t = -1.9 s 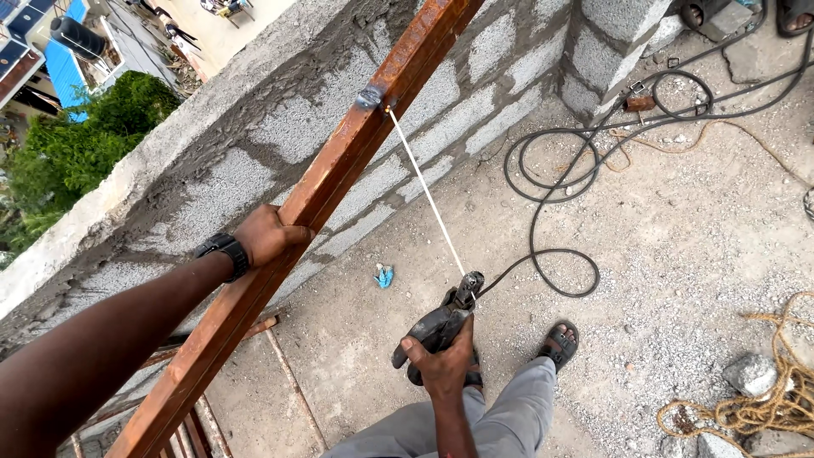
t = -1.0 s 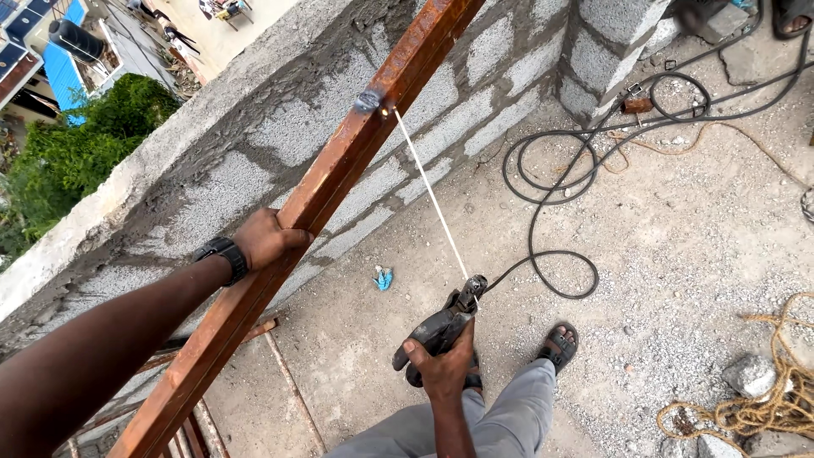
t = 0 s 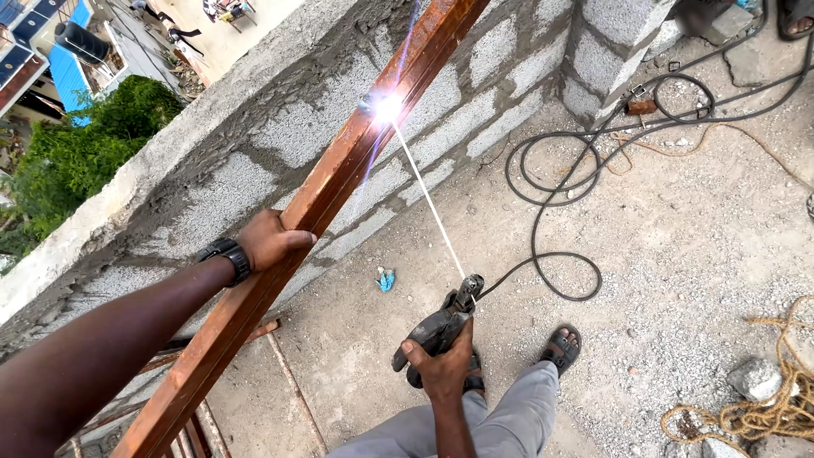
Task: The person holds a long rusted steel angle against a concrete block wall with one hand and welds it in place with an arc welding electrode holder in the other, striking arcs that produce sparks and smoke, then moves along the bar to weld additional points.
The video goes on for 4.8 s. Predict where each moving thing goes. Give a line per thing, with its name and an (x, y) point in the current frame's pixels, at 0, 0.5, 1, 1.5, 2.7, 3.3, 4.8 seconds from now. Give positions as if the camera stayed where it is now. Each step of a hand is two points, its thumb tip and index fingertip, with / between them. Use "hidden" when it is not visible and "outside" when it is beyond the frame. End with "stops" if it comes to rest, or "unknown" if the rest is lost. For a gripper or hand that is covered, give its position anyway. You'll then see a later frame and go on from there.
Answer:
right hand: (407, 343)/(443, 310) (408, 342)/(445, 313) (406, 342)/(445, 309) (409, 344)/(448, 313) (409, 341)/(445, 309) (408, 338)/(442, 308) (407, 339)/(450, 296)

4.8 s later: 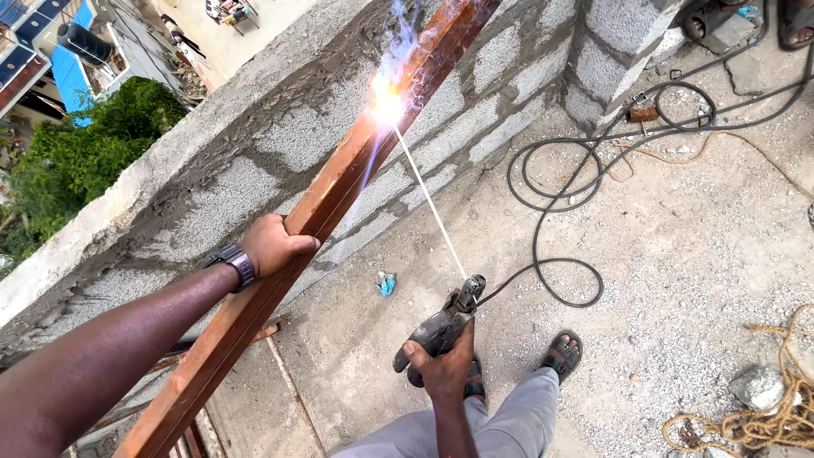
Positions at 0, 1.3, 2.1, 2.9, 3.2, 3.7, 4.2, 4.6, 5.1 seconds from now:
rusty square steel bar: (318, 211) (352, 214) (353, 244) (349, 258) (350, 253) (361, 262) (362, 259) (362, 257) (349, 240)
black welding electrode holder with rod: (441, 328) (712, 351) (747, 328) (735, 318) (762, 338) (751, 334) (738, 324) (724, 327) (715, 326)
left hand: (316, 240)/(295, 253) (345, 254)/(326, 248) (343, 283)/(328, 263) (357, 287)/(320, 288) (351, 278)/(323, 277) (353, 292)/(330, 274) (356, 288)/(334, 271) (358, 289)/(331, 276) (346, 279)/(317, 257)
right hand: (409, 346)/(453, 304) (682, 352)/(709, 331) (710, 334)/(738, 315) (700, 329)/(725, 305) (722, 344)/(754, 324) (711, 345)/(741, 326) (696, 333)/(729, 305) (684, 342)/(717, 313) (676, 339)/(709, 311)

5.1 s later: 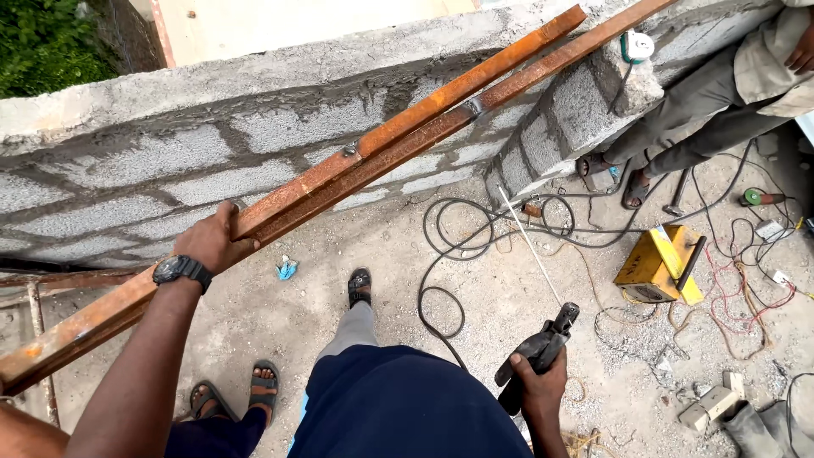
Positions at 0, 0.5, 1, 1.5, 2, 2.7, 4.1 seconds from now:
rusty square steel bar: (272, 207) (277, 216) (287, 217) (291, 212) (292, 204) (289, 201) (202, 240)
black welding electrode holder with rod: (539, 350) (543, 353) (537, 341) (505, 320) (497, 312) (486, 309) hidden
left hand: (259, 245)/(232, 215) (258, 249)/(236, 236) (268, 249)/(248, 238) (271, 244)/(255, 221) (274, 238)/(255, 218) (273, 233)/(255, 213) (278, 208)/(278, 181)
right hand: (514, 355)/(539, 339) (517, 355)/(540, 343) (509, 345)/(536, 332) (474, 337)/(507, 307) (465, 331)/(498, 304) (452, 328)/(488, 296) unknown

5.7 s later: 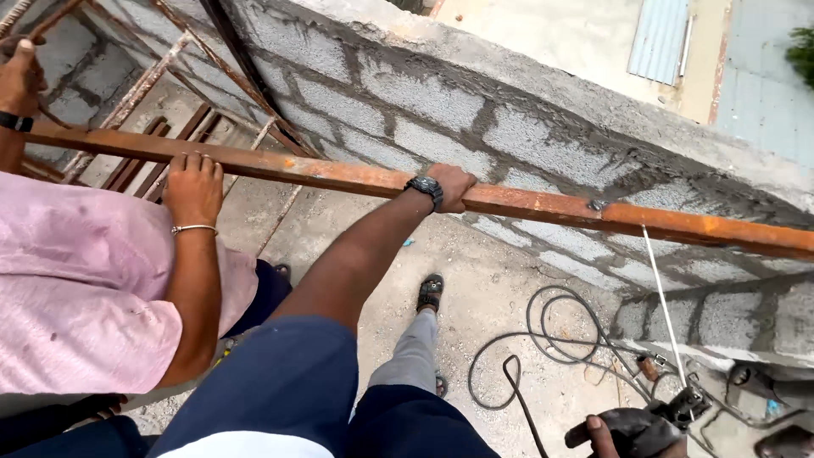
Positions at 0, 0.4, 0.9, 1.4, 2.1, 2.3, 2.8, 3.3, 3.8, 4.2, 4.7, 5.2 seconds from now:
rusty square steel bar: (394, 184) (467, 199) (466, 199) (471, 199) stops
black welding electrode holder with rod: hidden (617, 421) (618, 397) (635, 386) (612, 380) (610, 377) (607, 380) (612, 384) (603, 377) stops
left hand: (463, 209)/(467, 189) (437, 216)/(433, 193) (438, 216)/(431, 193) (441, 215)/(434, 192) stops

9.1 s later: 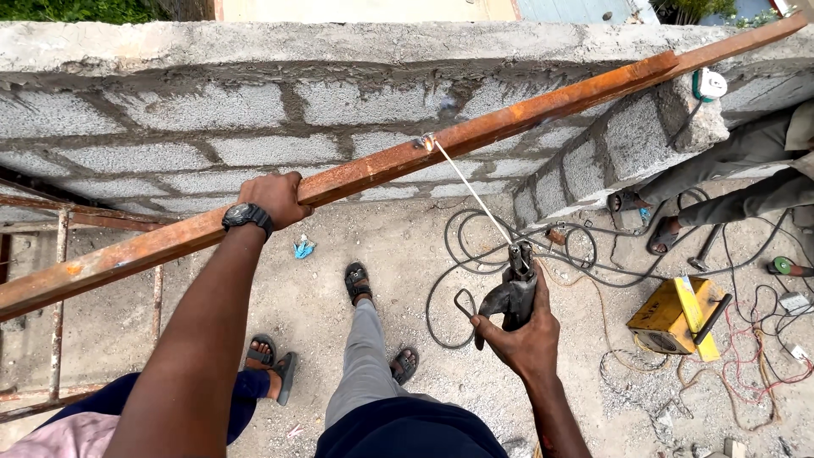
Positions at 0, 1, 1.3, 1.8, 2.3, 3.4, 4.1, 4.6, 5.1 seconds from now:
rusty square steel bar: (333, 184) (333, 183) (333, 182) (332, 181) (328, 179) (356, 152) (353, 149) stops
black welding electrode holder with rod: (516, 295) (509, 293) (509, 293) (510, 298) (507, 308) (415, 292) (415, 284) stops
left hand: (307, 211)/(294, 199) (310, 211)/(294, 197) (311, 211)/(294, 197) (311, 210)/(293, 195) (309, 208)/(292, 190) (322, 191)/(307, 182) (325, 189)/(306, 179) stops
right hand: (475, 317)/(537, 265) (471, 318)/(531, 265) (471, 318)/(530, 266) (469, 320)/(531, 271) (474, 316)/(514, 293) (388, 290)/(421, 280) (387, 280)/(419, 270) stops

